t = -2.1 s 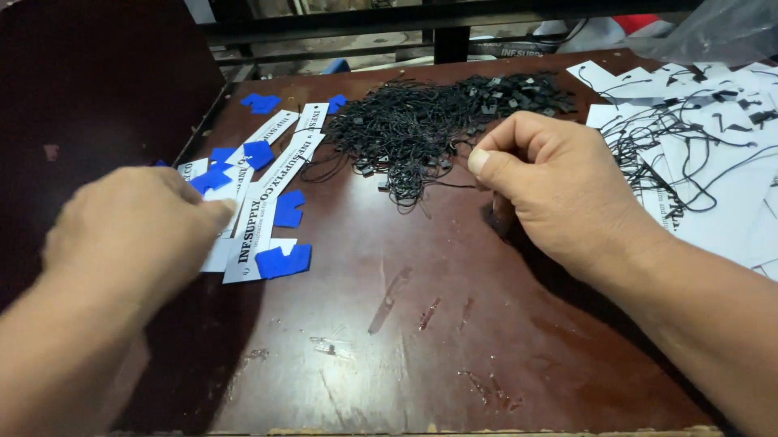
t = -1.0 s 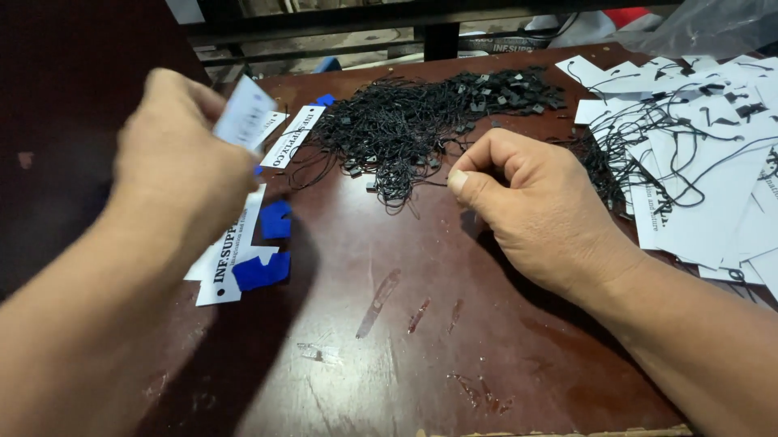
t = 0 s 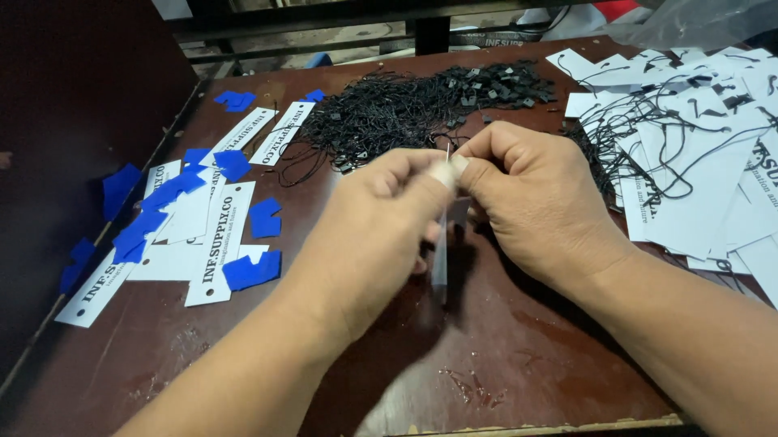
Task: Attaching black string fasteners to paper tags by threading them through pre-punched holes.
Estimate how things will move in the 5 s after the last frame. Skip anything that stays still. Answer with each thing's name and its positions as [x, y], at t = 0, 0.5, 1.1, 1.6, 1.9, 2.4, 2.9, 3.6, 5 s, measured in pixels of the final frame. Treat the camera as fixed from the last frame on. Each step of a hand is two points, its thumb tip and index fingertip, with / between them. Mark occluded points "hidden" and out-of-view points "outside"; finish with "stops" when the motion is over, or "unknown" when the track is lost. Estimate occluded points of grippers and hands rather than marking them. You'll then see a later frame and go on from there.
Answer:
white paper tag: [441, 233] [480, 226] [480, 224] [500, 171] [677, 107] [715, 185] stops
white paper tag: [241, 134] [241, 134] [241, 134] [241, 134] [241, 134] [241, 134] [241, 134] [241, 134] [259, 117]
black string fastener: hidden hidden hidden [485, 119] [639, 46] hidden hidden hidden hidden
left hand: [445, 178]/[457, 186] [438, 150]/[425, 165] [435, 162]/[422, 170] [397, 153]/[391, 169] [378, 155]/[375, 173] [481, 215]/[467, 219] [435, 176]/[425, 190] [467, 119]/[481, 121] [262, 124]/[209, 129]
right hand: [455, 163]/[455, 182] [467, 155]/[458, 184] [449, 168]/[435, 179] [512, 125]/[493, 130] [671, 36]/[659, 28] [672, 75]/[669, 48] [479, 119]/[500, 120] [711, 20]/[718, 34] [456, 197]/[462, 213]

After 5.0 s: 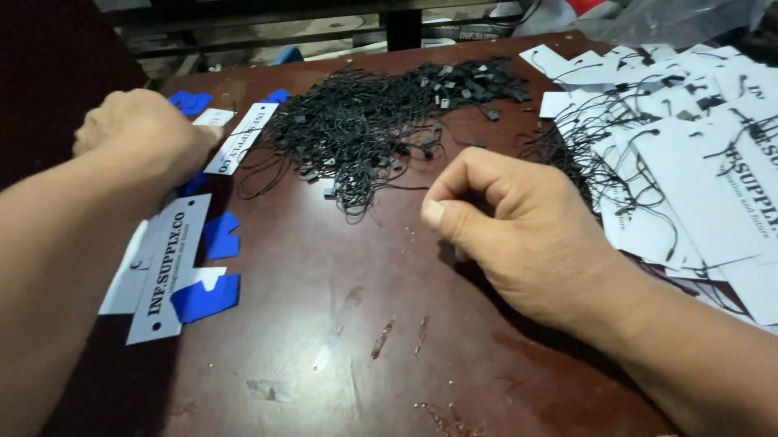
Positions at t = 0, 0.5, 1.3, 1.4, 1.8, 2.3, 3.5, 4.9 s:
white paper tag: [212, 120] [197, 87] [431, 213] [432, 212] [438, 254] [510, 232] [709, 129] hidden
black string fastener: [424, 202] [425, 199] [486, 268] [487, 268] [490, 269] hidden [635, 72] hidden
left hand: [217, 127]/[157, 133] [186, 114]/[191, 100] [425, 244]/[464, 191] [429, 241]/[463, 185] [437, 186]/[453, 179] [446, 171]/[446, 185] [361, 203]/[355, 225] [482, 137]/[482, 113]
right hand: [429, 208]/[436, 226] [433, 205]/[438, 225] [462, 182]/[459, 205] [463, 182]/[460, 205] [460, 179]/[454, 204] [458, 179]/[450, 198] [681, 76]/[686, 85] [515, 45]/[499, 41]

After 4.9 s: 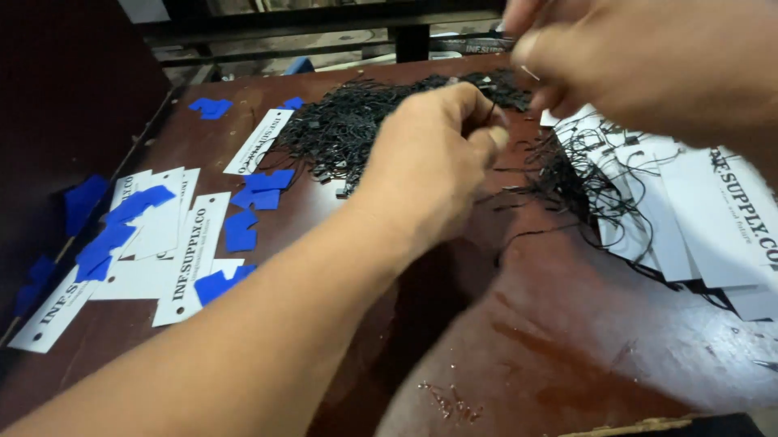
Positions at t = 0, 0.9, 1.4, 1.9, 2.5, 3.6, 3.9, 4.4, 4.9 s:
white paper tag: [259, 141] [259, 141] [282, 118] [244, 118] [415, 216] [442, 234] [472, 225] [509, 142] [689, 121]
black string fastener: [501, 103] [425, 155] [444, 254] [443, 252] [427, 175] hidden hidden [479, 119] [617, 65]
left hand: [490, 139]/[491, 117] [397, 157]/[392, 139] [285, 105]/[258, 106] [250, 107]/[222, 113] [412, 185]/[435, 169] [421, 177]/[431, 173] [415, 166]/[419, 186] [303, 152]/[313, 170] [387, 185]/[392, 203]
right hand: [521, 56]/[507, 53] [459, 153]/[432, 127] [414, 192]/[424, 213] [409, 194]/[417, 212] [434, 172]/[439, 185] [434, 169]/[439, 191] [438, 159]/[442, 198] [511, 114]/[502, 129] [666, 61]/[664, 64]

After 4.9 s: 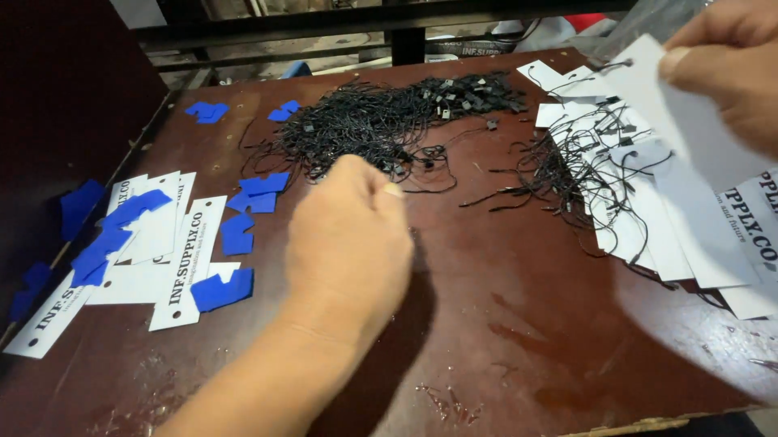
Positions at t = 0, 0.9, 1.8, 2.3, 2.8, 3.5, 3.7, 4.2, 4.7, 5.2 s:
white paper tag: [187, 262] [187, 262] [187, 262] [187, 262] [187, 262] [187, 262] [187, 262] [187, 262] [177, 239] [181, 239]
black string fastener: hidden hidden hidden [490, 65] [455, 116] [391, 208] [401, 216] [418, 204] [419, 214] [418, 216]
left hand: [386, 189]/[391, 208] [473, 210]/[479, 209] [468, 202]/[476, 201] [448, 109]/[448, 111] [413, 110]/[421, 125] [400, 204]/[366, 183] [397, 195]/[374, 192] [207, 264]/[133, 293] [210, 263]/[190, 223] [213, 254]/[214, 207]
right hand: [662, 62]/[660, 66] [489, 125]/[505, 130] [441, 140]/[454, 142] [565, 4]/[544, 8] unknown

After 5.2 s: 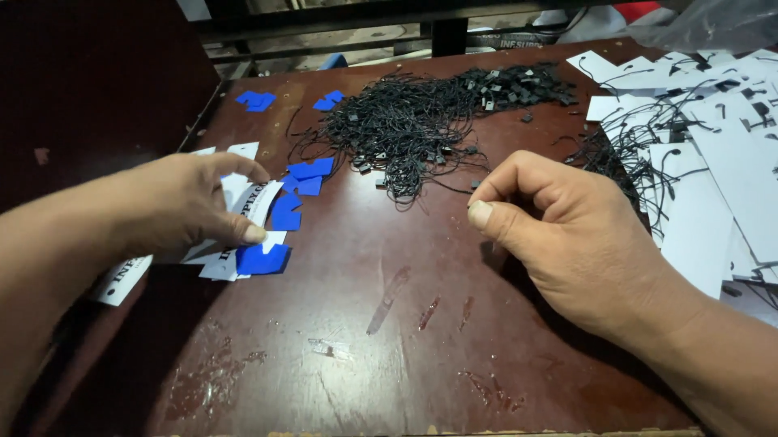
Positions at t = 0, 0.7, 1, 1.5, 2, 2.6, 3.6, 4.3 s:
white paper tag: [249, 216] [244, 224] [235, 248] [297, 149] [449, 213] [473, 244] [671, 151] [762, 187]
black string fastener: [468, 206] [465, 211] [466, 212] [457, 186] [483, 220] hidden [631, 83] hidden
left hand: [265, 235]/[266, 191] [248, 263]/[261, 188] [244, 203]/[219, 196] [264, 143]/[236, 123] [451, 212]/[478, 149] [473, 156]/[473, 180] [351, 184]/[358, 206] [385, 179]/[392, 183]
right hand: [477, 209]/[481, 225] [473, 213]/[478, 228] [472, 213]/[476, 230] [461, 187]/[464, 207] [486, 148]/[478, 165] [482, 162]/[479, 186] [667, 77]/[668, 124] unknown

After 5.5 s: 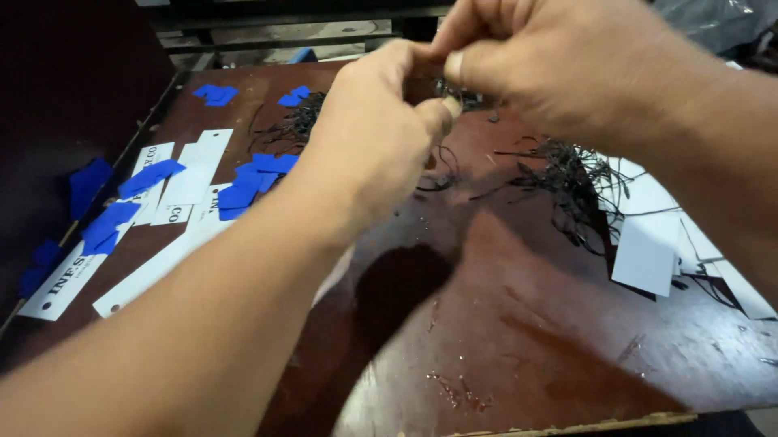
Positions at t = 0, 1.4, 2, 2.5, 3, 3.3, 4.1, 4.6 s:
white paper tag: [197, 166] [197, 166] [197, 166] [197, 166] [207, 163] [201, 160] [377, 146] [411, 225]
black string fastener: [447, 87] [556, 103] [380, 206] [395, 204] [392, 213] [390, 212] [425, 234] [390, 210]
left hand: [447, 108]/[438, 67] [332, 188]/[355, 181] [375, 185]/[361, 130] [244, 141]/[215, 131] [233, 151]/[213, 128] [222, 147]/[199, 129] [377, 181]/[408, 137] [397, 158]/[381, 175]
right hand: [462, 72]/[446, 72] [563, 99]/[566, 87] [386, 198]/[359, 177] [398, 199]/[404, 216] [403, 210]/[408, 224] [399, 207]/[406, 224] [406, 135]/[405, 153] [398, 152]/[399, 177]

